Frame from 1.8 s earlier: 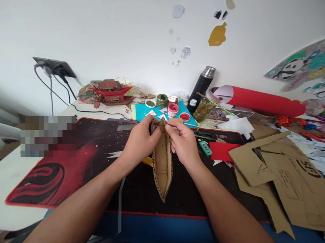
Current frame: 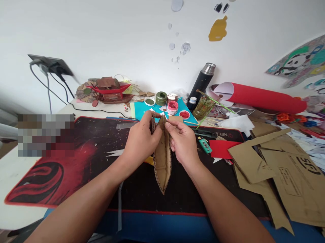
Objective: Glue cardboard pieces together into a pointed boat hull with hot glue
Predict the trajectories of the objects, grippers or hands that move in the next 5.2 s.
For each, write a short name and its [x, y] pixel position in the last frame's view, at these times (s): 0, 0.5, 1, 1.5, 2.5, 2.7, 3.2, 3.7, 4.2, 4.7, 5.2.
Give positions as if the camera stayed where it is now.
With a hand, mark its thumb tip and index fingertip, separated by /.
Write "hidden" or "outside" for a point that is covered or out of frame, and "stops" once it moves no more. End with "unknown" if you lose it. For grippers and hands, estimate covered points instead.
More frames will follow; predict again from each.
left hand: [158, 125]/[158, 120] [158, 125]/[159, 119] [158, 126]/[159, 120] [157, 126]/[159, 120] [158, 126]/[159, 120] [158, 126]/[160, 120] [159, 125]/[159, 120] [158, 126]/[159, 120] [157, 127]/[158, 119] [165, 121]/[158, 123] [158, 115]/[162, 121]

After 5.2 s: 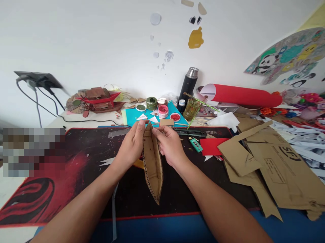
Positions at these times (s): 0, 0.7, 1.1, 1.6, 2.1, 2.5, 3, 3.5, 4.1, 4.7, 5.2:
brown cardboard boat hull: [152, 163] [153, 166] [154, 165] [153, 166] [152, 169] [151, 170] [150, 171] [148, 171] [145, 163] [141, 172] [141, 170]
left hand: [145, 120]/[151, 125] [149, 122]/[156, 127] [153, 125]/[152, 128] [150, 124]/[150, 129] [150, 124]/[150, 129] [151, 125]/[150, 130] [151, 125]/[150, 130] [149, 124]/[149, 129] [143, 120]/[143, 125] [145, 121]/[143, 127] [142, 120]/[140, 125]
right hand: [149, 127]/[154, 133] [148, 129]/[152, 134] [146, 129]/[151, 135] [146, 132]/[150, 137] [147, 132]/[150, 138] [147, 132]/[151, 139] [147, 133]/[150, 140] [147, 132]/[150, 139] [145, 129]/[146, 139] [144, 131]/[145, 142] [145, 130]/[148, 144]

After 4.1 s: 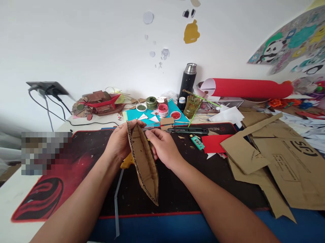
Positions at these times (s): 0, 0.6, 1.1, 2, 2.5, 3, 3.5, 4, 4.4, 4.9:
brown cardboard boat hull: [144, 162] [140, 171] [140, 169] [138, 169] [138, 170] [139, 169] [145, 149] [142, 153] stops
left hand: [140, 120]/[141, 124] [142, 121]/[141, 127] [139, 120]/[138, 125] [135, 120]/[135, 123] [136, 118]/[136, 122] [133, 117]/[136, 118] [132, 114]/[142, 124] [143, 126]/[143, 126] [143, 126]/[142, 131] [144, 126]/[144, 130]
right hand: [143, 129]/[145, 139] [142, 130]/[144, 141] [141, 129]/[146, 143] [137, 133]/[147, 148] [136, 133]/[148, 148] [136, 134]/[147, 149] [149, 123]/[152, 134] [145, 126]/[147, 135] [146, 126]/[151, 131] [148, 126]/[151, 131]

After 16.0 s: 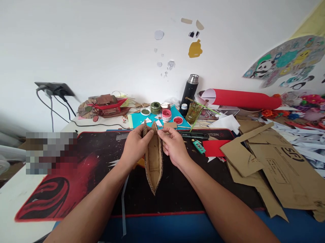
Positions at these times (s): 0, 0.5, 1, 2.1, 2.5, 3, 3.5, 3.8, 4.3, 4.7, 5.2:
brown cardboard boat hull: [154, 159] [153, 159] [154, 159] [154, 159] [154, 157] [152, 155] [153, 155] [152, 154] [144, 150] [125, 154] [140, 153]
left hand: [154, 130]/[153, 134] [154, 129]/[153, 133] [154, 130]/[153, 133] [154, 130]/[153, 133] [152, 129]/[151, 133] [151, 127]/[149, 133] [151, 128]/[148, 132] [151, 127]/[150, 132] [145, 123]/[144, 123] [139, 120]/[144, 125] [144, 119]/[146, 122]

